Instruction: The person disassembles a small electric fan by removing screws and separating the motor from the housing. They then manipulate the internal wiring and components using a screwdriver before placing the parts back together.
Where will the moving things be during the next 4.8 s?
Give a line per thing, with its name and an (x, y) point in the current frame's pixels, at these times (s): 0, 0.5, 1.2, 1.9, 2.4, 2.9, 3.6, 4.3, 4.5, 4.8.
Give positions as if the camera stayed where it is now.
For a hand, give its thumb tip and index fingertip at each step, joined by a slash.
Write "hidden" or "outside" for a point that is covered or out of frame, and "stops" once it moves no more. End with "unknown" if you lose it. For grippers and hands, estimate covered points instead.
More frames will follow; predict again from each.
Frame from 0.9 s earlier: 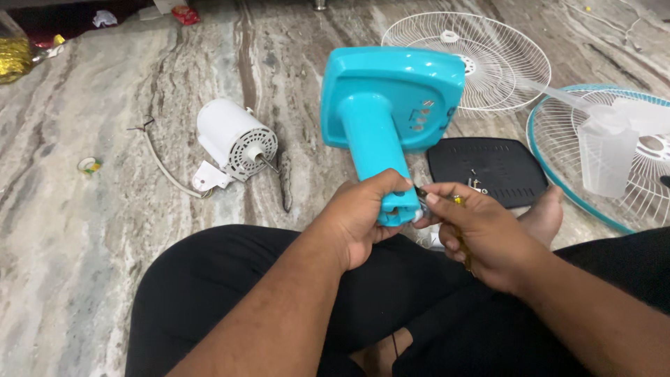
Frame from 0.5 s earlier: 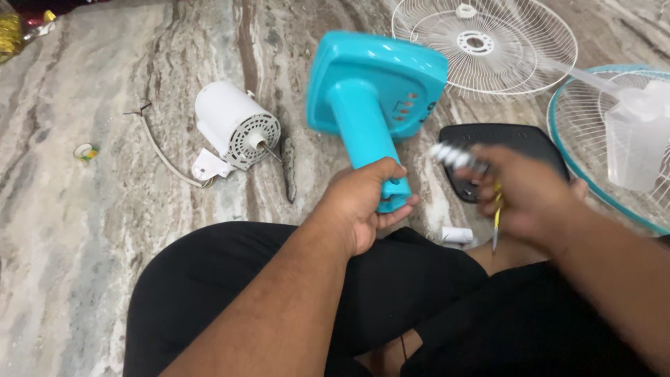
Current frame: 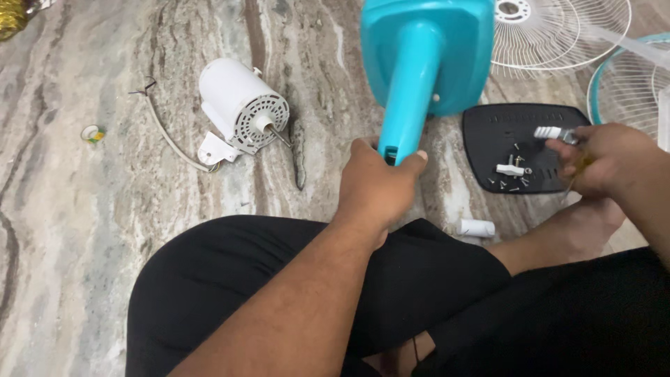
teal fan base housing: (422, 63) (444, 71) (494, 74) (505, 83) (492, 79) (477, 78) stops
white fan motor with cord: (243, 106) (243, 106) (243, 106) (254, 101) (254, 111) (259, 113) (284, 107) (295, 103) (253, 108) (173, 143)
yellow-handled screwdriver: (577, 174) (576, 189) (593, 122) (607, 113) (586, 117) (578, 115) (513, 159) (502, 172) stops
push-button switch assembly: (557, 134) (560, 148) (569, 158) stops
left hand: (422, 156)/(383, 147) (418, 128)/(414, 148) (348, 97)/(347, 111) (286, 110)/(278, 123) (275, 120)/(274, 128) (277, 113)/(281, 115) (281, 110)/(297, 110) (283, 106)/(300, 107) (246, 110)/(260, 109) (208, 129)/(225, 129)
right hand: (589, 133)/(576, 136) (610, 121)/(592, 133) (571, 84)/(578, 94) (570, 102)/(588, 104) (550, 115)/(586, 89) (544, 117)/(573, 106) (482, 169)/(499, 172) (477, 185)/(485, 183) stops

